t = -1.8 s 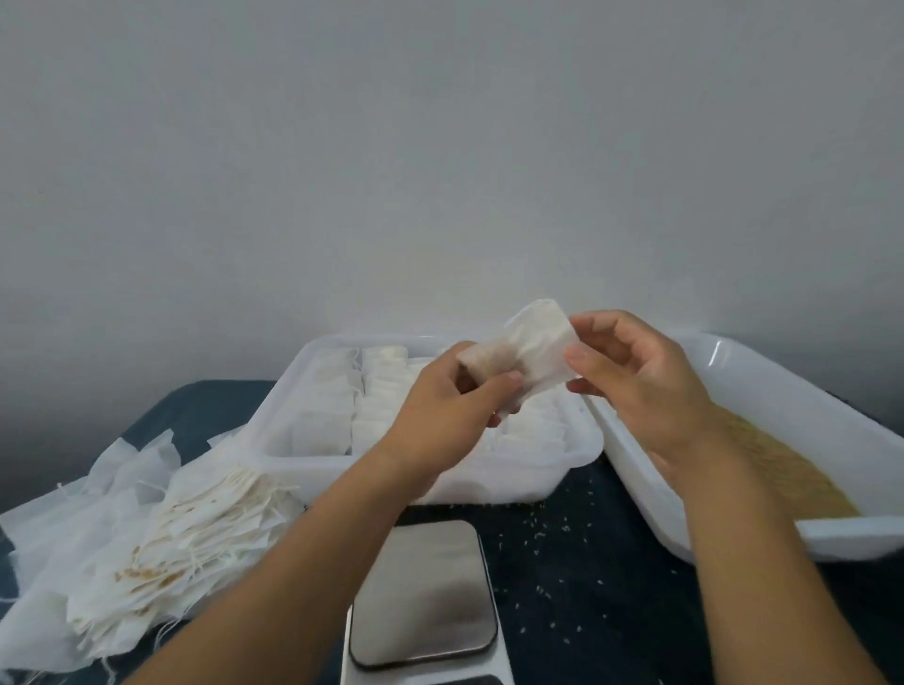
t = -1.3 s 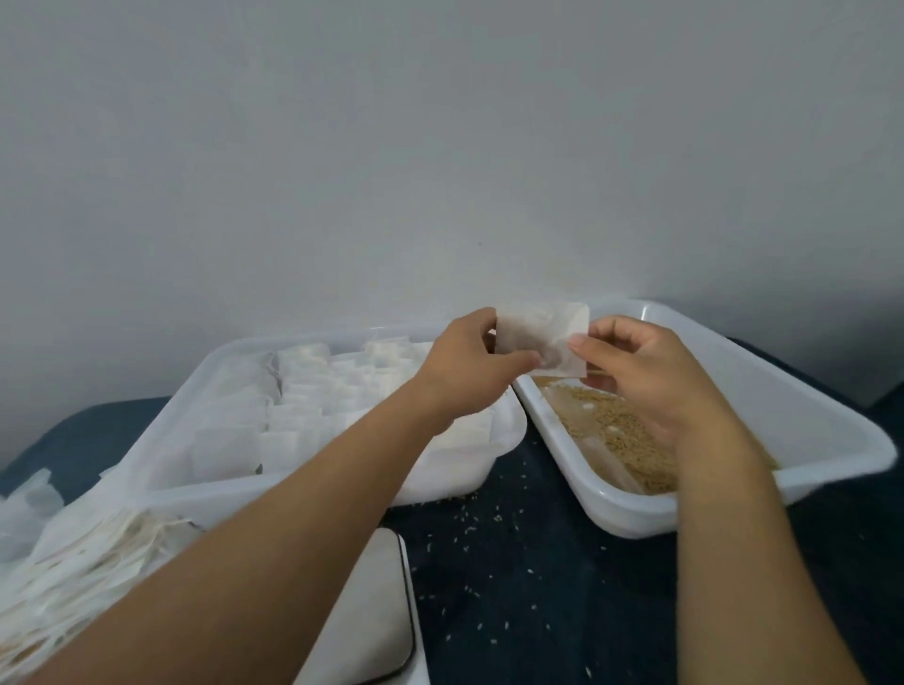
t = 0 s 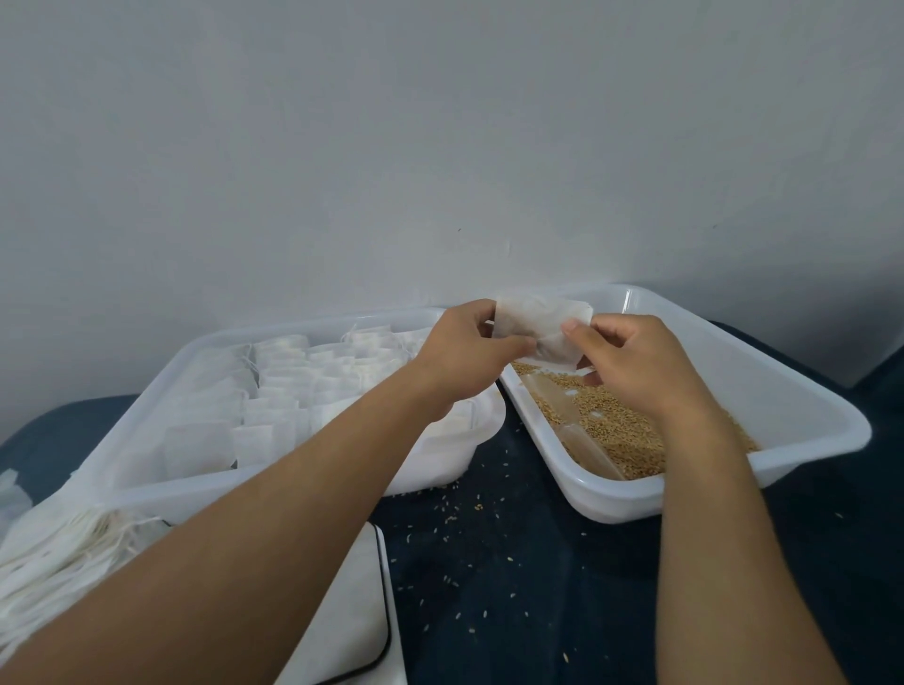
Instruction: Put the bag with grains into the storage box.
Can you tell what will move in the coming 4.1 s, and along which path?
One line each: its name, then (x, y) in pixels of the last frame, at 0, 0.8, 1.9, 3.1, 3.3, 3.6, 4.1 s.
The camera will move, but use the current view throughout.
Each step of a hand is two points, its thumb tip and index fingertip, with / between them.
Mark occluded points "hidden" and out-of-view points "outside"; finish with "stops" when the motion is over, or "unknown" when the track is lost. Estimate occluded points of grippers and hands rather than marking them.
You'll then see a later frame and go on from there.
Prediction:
white drawstring bag with grains: (542, 332) (509, 366) (307, 596) (306, 592) (303, 596) (165, 559) (121, 423)
left hand: (526, 339)/(527, 322) (491, 375)/(487, 351) (254, 568)/(253, 547) (241, 535)/(249, 550) (241, 535)/(251, 547) (231, 536)/(228, 567) (219, 522)/(235, 547)
right hand: (567, 319)/(575, 358) (483, 335)/(487, 334) (309, 548)/(305, 548) (316, 516)/(325, 541) (297, 552)/(308, 558) (152, 505)/(195, 507) (133, 385)/(120, 396)

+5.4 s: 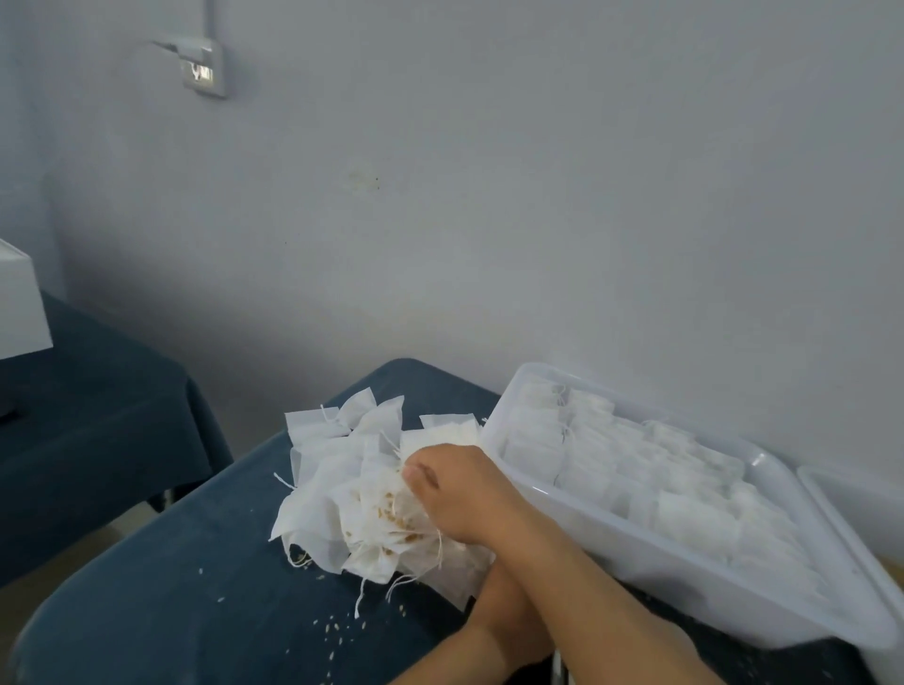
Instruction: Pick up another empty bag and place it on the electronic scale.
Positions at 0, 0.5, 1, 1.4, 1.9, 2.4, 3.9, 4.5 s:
white drawstring bag: (431, 449) (485, 478) (566, 521) (669, 576) (665, 558) (662, 565) (677, 624) (680, 647)

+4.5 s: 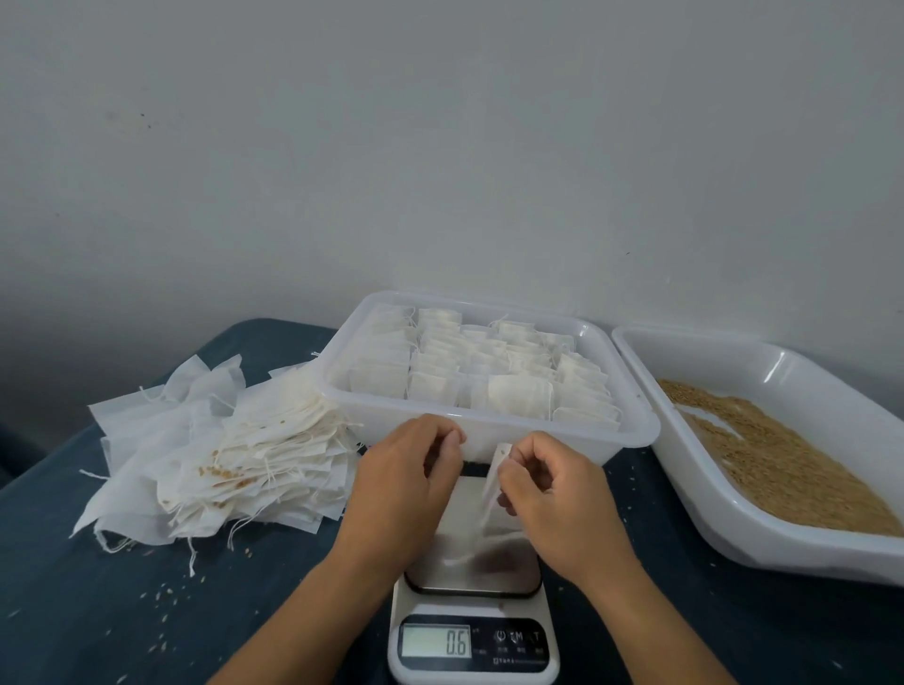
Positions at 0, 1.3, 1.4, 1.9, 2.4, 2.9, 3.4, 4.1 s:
white drawstring bag: (487, 491) (468, 503) (468, 514) (490, 500) (498, 500) (493, 489) (507, 493) (512, 500)
left hand: (450, 436)/(458, 443) (465, 455)/(460, 434) (472, 453)/(469, 435) (534, 520)/(543, 472) (493, 537)/(547, 490) (518, 481)/(561, 488) (552, 520)/(578, 487) (554, 524)/(546, 521)
right hand: (503, 464)/(506, 483) (479, 502)/(476, 479) (481, 496)/(477, 481) (490, 486)/(492, 482) (509, 483)/(503, 492) (522, 477)/(520, 494) (550, 450)/(552, 475) (527, 486)/(533, 500)

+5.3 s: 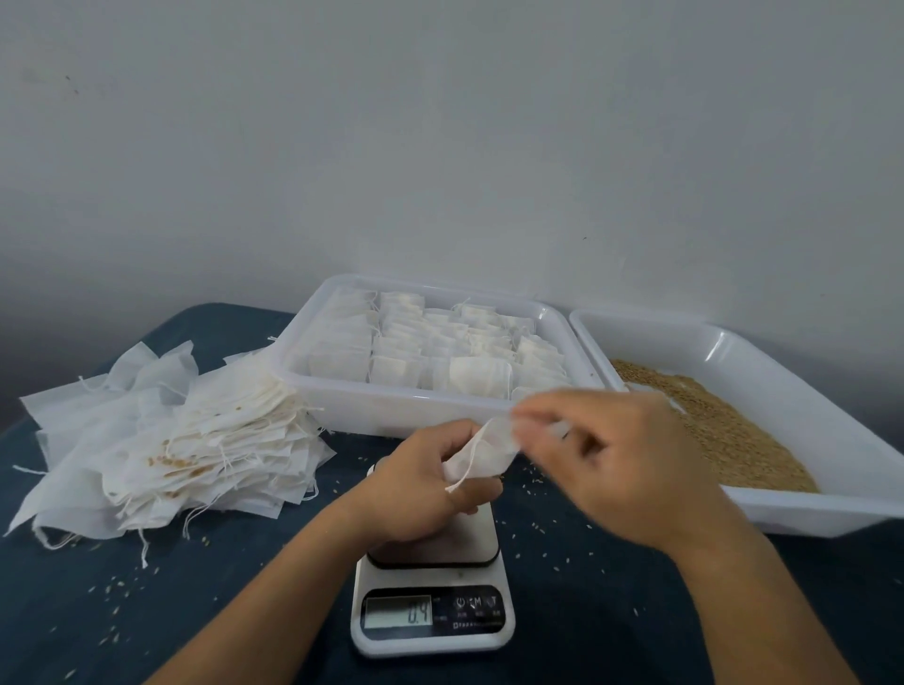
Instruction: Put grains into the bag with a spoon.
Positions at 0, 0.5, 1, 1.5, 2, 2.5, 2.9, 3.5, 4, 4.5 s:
white drawstring bag: (482, 455) (487, 458) (491, 464) (495, 467) (481, 449) (438, 418) (431, 420) (445, 437) (444, 434) (435, 429)
clear plastic scoop: hidden (654, 418) (731, 426) (706, 452) (669, 386) (589, 340) (530, 403) (528, 414) (530, 412) (530, 405)
left hand: (501, 481)/(497, 465) (504, 481)/(491, 467) (505, 485)/(507, 477) (506, 490)/(503, 475) (497, 462)/(490, 457) (459, 432)/(450, 417) (446, 431)/(435, 422) (460, 450)/(446, 434) (461, 448)/(448, 434) (456, 438)/(443, 431)
right hand: (524, 420)/(509, 418) (662, 441)/(669, 451) (773, 427)/(798, 423) (750, 459)/(749, 449) (697, 401)/(706, 422) (622, 376)/(621, 360) (600, 429)/(582, 393) (587, 428)/(590, 394) (587, 419)/(581, 385) (599, 423)/(592, 389)

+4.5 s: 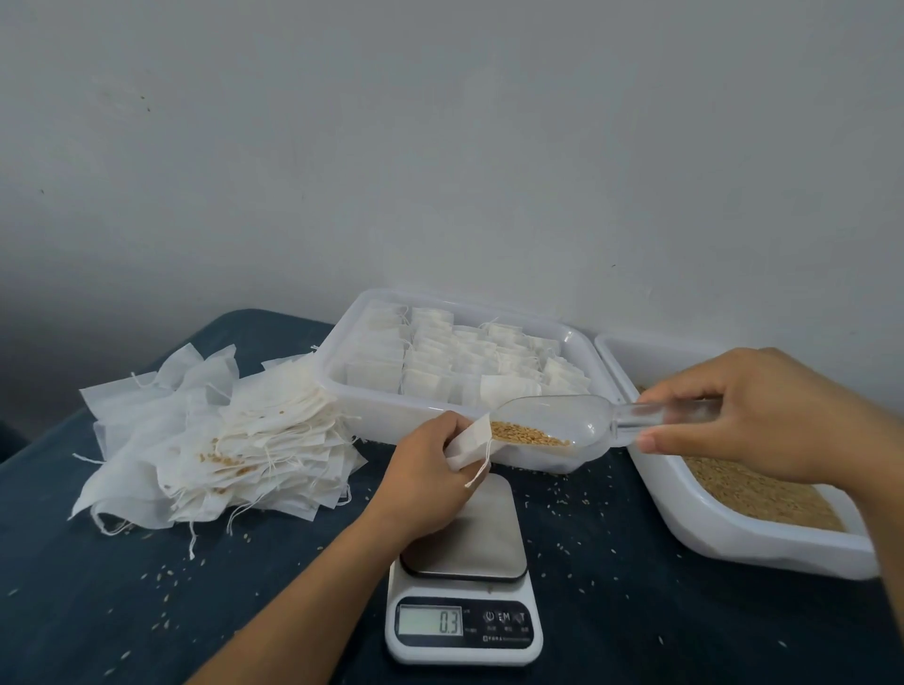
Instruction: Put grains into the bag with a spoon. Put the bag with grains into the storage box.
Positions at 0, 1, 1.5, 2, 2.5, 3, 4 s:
white drawstring bag: (469, 445) (469, 430) (500, 455) (516, 457) (520, 464) (507, 471) (458, 443)
clear plastic scoop: (569, 428) (518, 342) (552, 333) (583, 334) (628, 342) (557, 358) (576, 432)
left hand: (488, 455)/(477, 447) (507, 454)/(515, 434) (519, 460)/(533, 438) (530, 469)/(538, 439) (554, 513)/(572, 485) (543, 523)/(551, 498) (483, 458)/(470, 443)
right hand: (639, 449)/(631, 416) (527, 419)/(549, 425) (530, 430)/(559, 435) (542, 418)/(564, 427) (555, 431)/(599, 433) (546, 443)/(552, 421) (633, 475)/(620, 428)

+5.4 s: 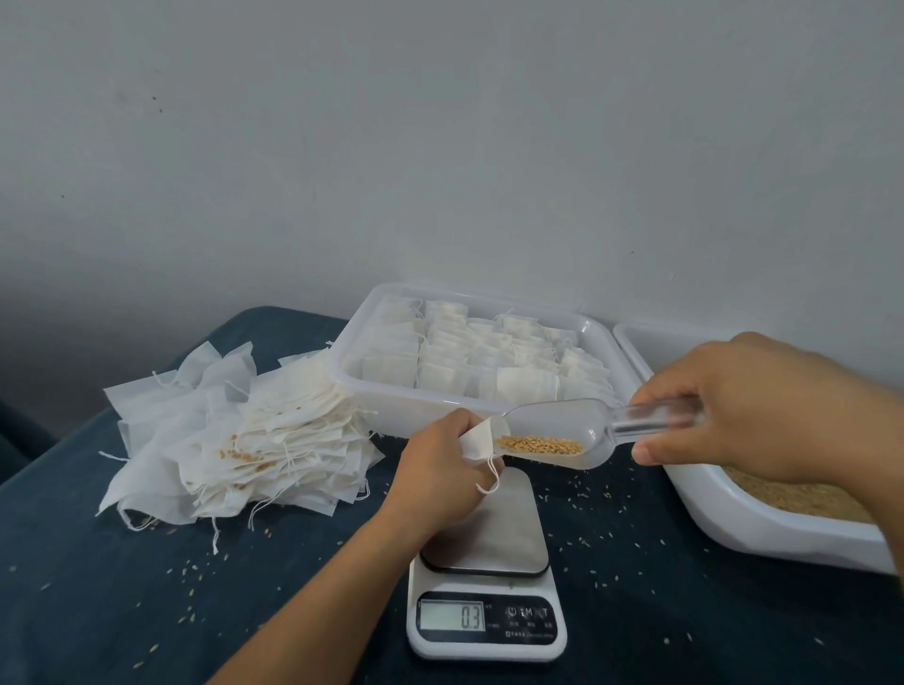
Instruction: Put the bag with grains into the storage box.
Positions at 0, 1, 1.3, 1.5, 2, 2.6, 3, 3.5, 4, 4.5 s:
white drawstring bag: (483, 442) (475, 424) (471, 419) (477, 422) (479, 424) (518, 448) (520, 444) (505, 471) (489, 493) (484, 491)
clear plastic scoop: (575, 431) (597, 430) (734, 373) (714, 417) hidden hidden hidden hidden hidden hidden
left hand: (497, 456)/(487, 444) (499, 434)/(486, 434) (509, 429)/(505, 423) (521, 432)/(516, 426) (522, 450)/(522, 439) (552, 476)/(561, 446) (507, 434)/(509, 444) (476, 446)/(484, 451) (457, 475)/(467, 470) (430, 444)/(433, 453)
right hand: (619, 456)/(607, 411) (647, 477)/(630, 439) (753, 412)/(767, 436) (735, 435)/(748, 458) (663, 367)/(669, 357) (545, 434)/(537, 441) (543, 431)/(542, 436) (522, 455)/(527, 465) (504, 478)/(509, 477) (552, 467)/(546, 478)

